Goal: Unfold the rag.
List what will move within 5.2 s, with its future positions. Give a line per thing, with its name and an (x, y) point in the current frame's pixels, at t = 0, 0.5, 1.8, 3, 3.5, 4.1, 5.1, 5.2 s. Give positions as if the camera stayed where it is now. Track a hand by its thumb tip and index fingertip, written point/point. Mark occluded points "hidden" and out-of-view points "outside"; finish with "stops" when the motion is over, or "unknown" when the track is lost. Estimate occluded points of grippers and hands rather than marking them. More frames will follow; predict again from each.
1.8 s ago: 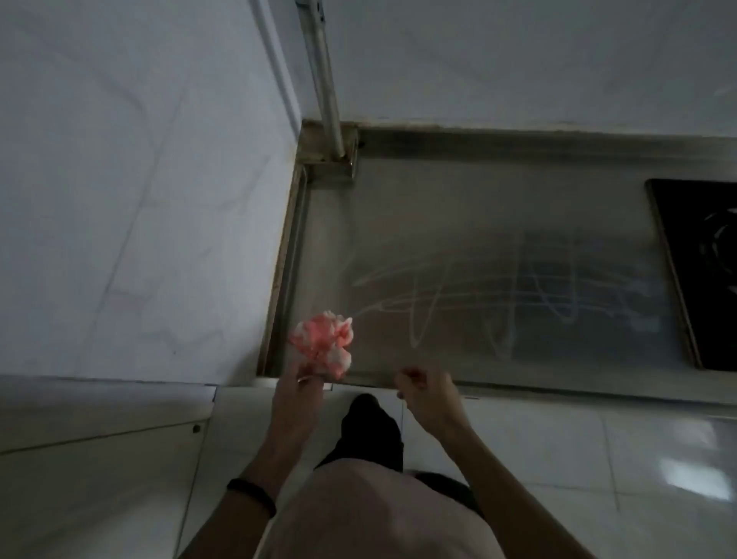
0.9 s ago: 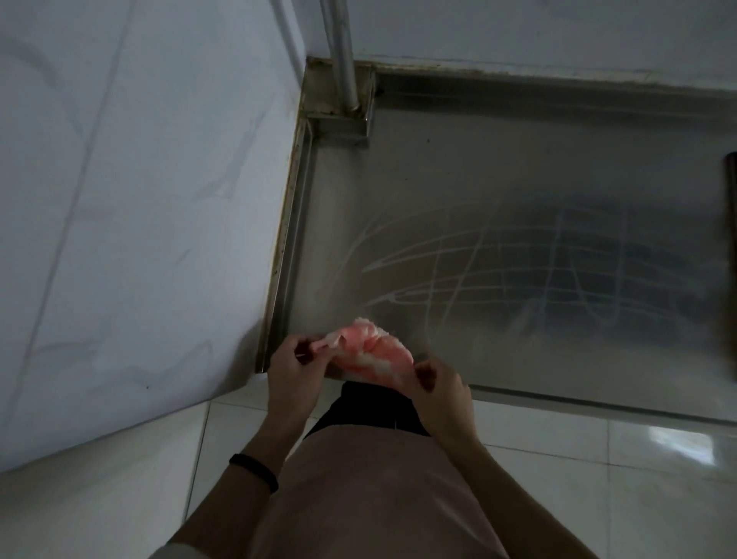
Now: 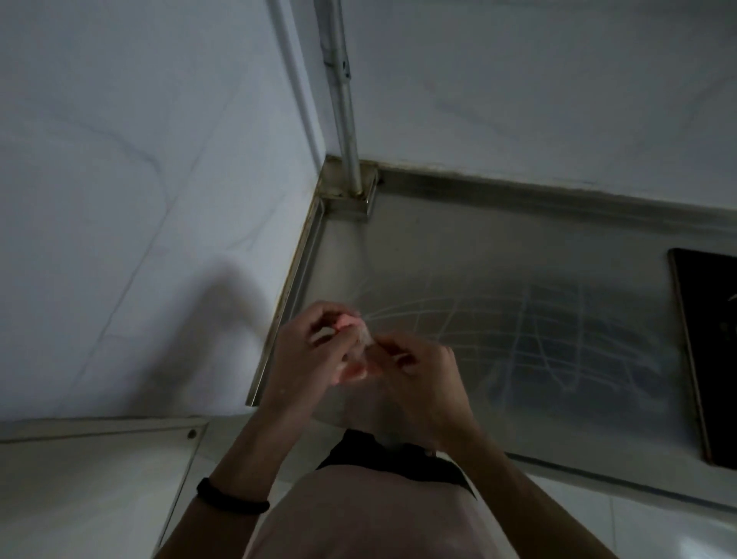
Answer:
pink and white rag: (351, 346) (458, 215) (446, 227) (451, 201) (445, 216) (444, 205) (434, 224) (447, 237)
left hand: (354, 332)/(358, 319) (393, 161)/(401, 170) (462, 135)/(459, 147) (445, 149)/(481, 89) (453, 144)/(504, 96) (410, 153)/(443, 117) (424, 175)/(458, 153) (427, 172)/(459, 150)
right hand: (371, 348)/(363, 346) (525, 150)/(510, 164) (498, 142)/(489, 174) (493, 180)/(481, 170) (446, 208)/(450, 189) (526, 145)/(488, 181) (485, 225)/(467, 230) (493, 219)/(478, 226)

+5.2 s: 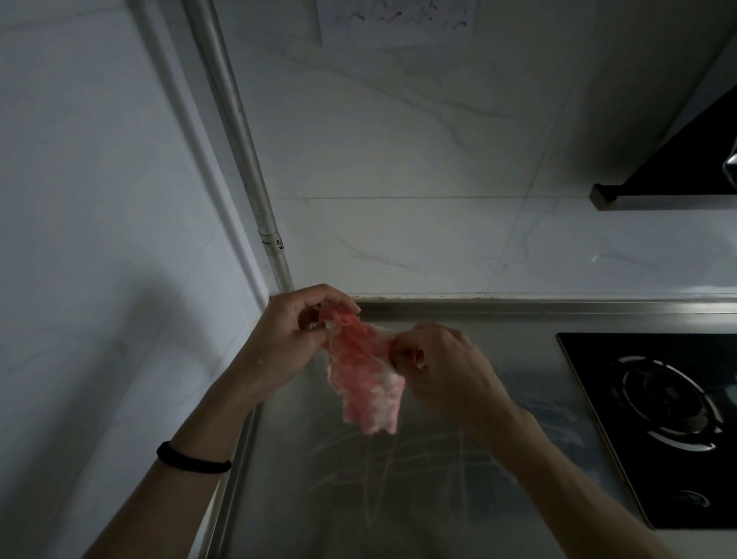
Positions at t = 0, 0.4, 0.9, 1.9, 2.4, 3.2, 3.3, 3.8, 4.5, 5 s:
pink and white rag: (364, 369) (388, 337) (378, 335) (367, 329) (341, 334) (330, 322) (352, 314) (378, 354) (362, 395) (330, 470)
left hand: (342, 324)/(358, 312) (341, 319)/(359, 301) (345, 312)/(360, 297) (384, 292)/(382, 290) (338, 287)/(333, 283) (292, 268)/(290, 267) (285, 277)/(290, 276) (332, 312)/(340, 312) (340, 359)/(367, 356) (268, 485)/(268, 434)
right hand: (395, 349)/(388, 355) (424, 322)/(407, 298) (422, 300)/(415, 306) (413, 362)/(411, 353) (392, 366)/(379, 360) (414, 356)/(414, 355) (444, 330)/(445, 333) (435, 333)/(428, 351) (379, 365)/(369, 370) (317, 503)/(310, 486)

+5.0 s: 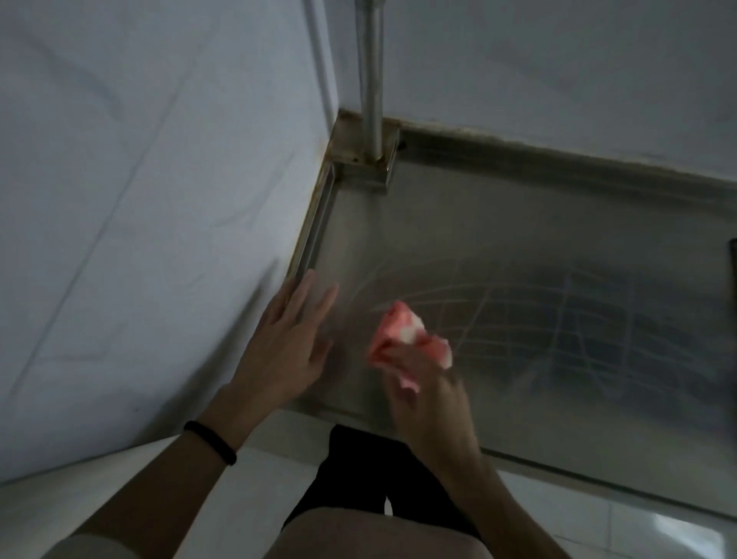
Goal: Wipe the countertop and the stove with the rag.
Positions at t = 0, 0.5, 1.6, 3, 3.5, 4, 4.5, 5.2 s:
pink and white rag: (407, 343) (348, 332) (354, 384) (458, 408) (485, 204) (436, 391) (500, 188) (582, 207)
left hand: (328, 338)/(331, 284) (324, 324)/(322, 279) (352, 281)/(351, 248) (396, 267)/(400, 227) (407, 273)/(408, 237) stops
right hand: (385, 374)/(380, 355) (319, 374)/(321, 330) (328, 397)/(341, 362) (430, 424)/(436, 385) (461, 213)/(469, 187) (407, 413)/(414, 366) (477, 199)/(485, 172) (557, 216)/(567, 190)

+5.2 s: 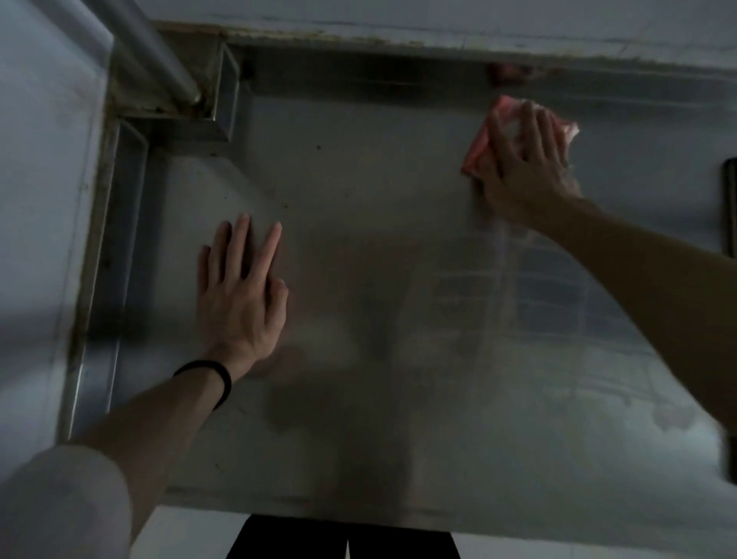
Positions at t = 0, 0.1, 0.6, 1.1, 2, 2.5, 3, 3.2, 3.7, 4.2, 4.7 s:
pink and white rag: (518, 141) (498, 139) (430, 427) (466, 213) (665, 465) (497, 455) (625, 391) (460, 369) (700, 375) (539, 193) (533, 336)
left hand: (277, 280)/(269, 225) (276, 279)/(269, 225) (274, 277)/(268, 224) (352, 296)/(362, 237) (399, 276)/(411, 223) stops
right hand: (484, 159)/(498, 116) (458, 159)/(474, 114) (390, 460)/(399, 404) (424, 230)/(435, 189) (621, 456)/(664, 424) (450, 468)/(476, 418) (579, 393)/(627, 359) (409, 386)/(435, 339) (659, 379)/(689, 344) (498, 216)/(503, 173) (490, 368)/(500, 318)

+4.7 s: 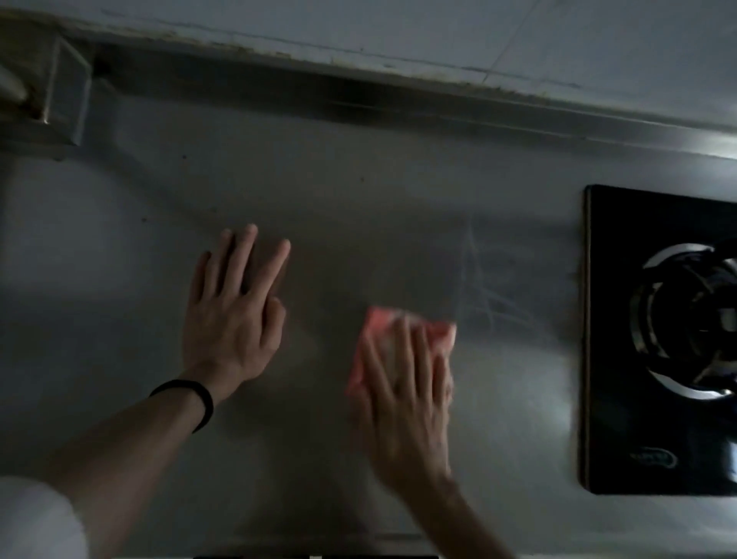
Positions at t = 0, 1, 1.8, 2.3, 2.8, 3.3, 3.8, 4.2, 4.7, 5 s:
pink and white rag: (403, 354) (447, 458) (543, 167) (529, 457) (548, 160) (444, 437) (551, 347) (349, 499) (557, 480) (426, 502)
left hand: (271, 297)/(276, 240) (369, 285)/(377, 226) (397, 273)/(404, 221) (395, 273)/(403, 219) (395, 272)/(401, 219) (393, 273)/(403, 220) (393, 272)/(402, 222) (468, 351)/(506, 304) (478, 387)/(512, 349) (476, 385)/(513, 350)
right hand: (361, 387)/(373, 337) (403, 486)/(414, 432) (504, 182)/(517, 139) (489, 492)/(493, 435) (512, 174)/(527, 133) (403, 464)/(416, 411) (517, 359)/(540, 316) (301, 526)/(326, 470) (516, 478)/(554, 445) (372, 505)/(421, 475)

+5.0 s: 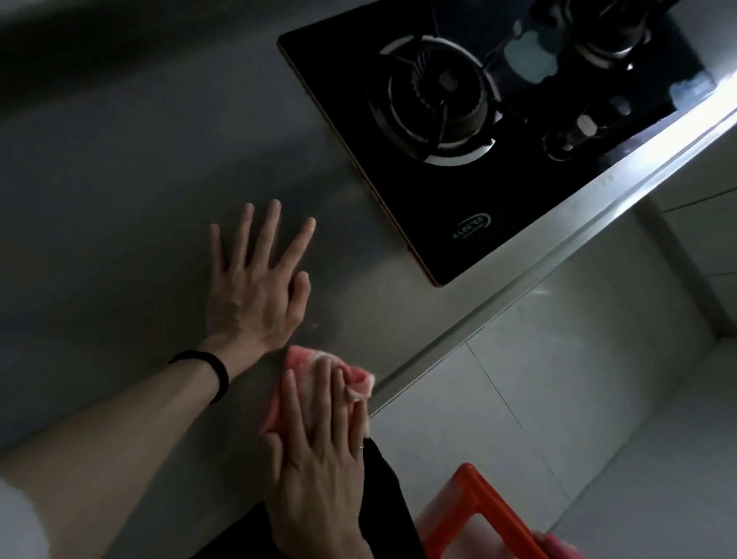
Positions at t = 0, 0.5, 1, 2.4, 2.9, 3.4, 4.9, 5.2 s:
pink and white rag: (318, 394) (529, 258) (416, 337) (446, 206) (390, 140) (336, 76) (537, 114) (531, 59)
left hand: (299, 271)/(305, 219) (299, 271)/(302, 217) (299, 273)/(302, 217) (343, 177)/(312, 137) (345, 178)/(318, 134) (349, 192)/(316, 152) (343, 181)/(317, 138) (350, 173)/(317, 136)
right hand: (268, 433)/(298, 377) (499, 247)/(540, 231) (379, 352)/(414, 316) (439, 243)/(414, 200) unknown

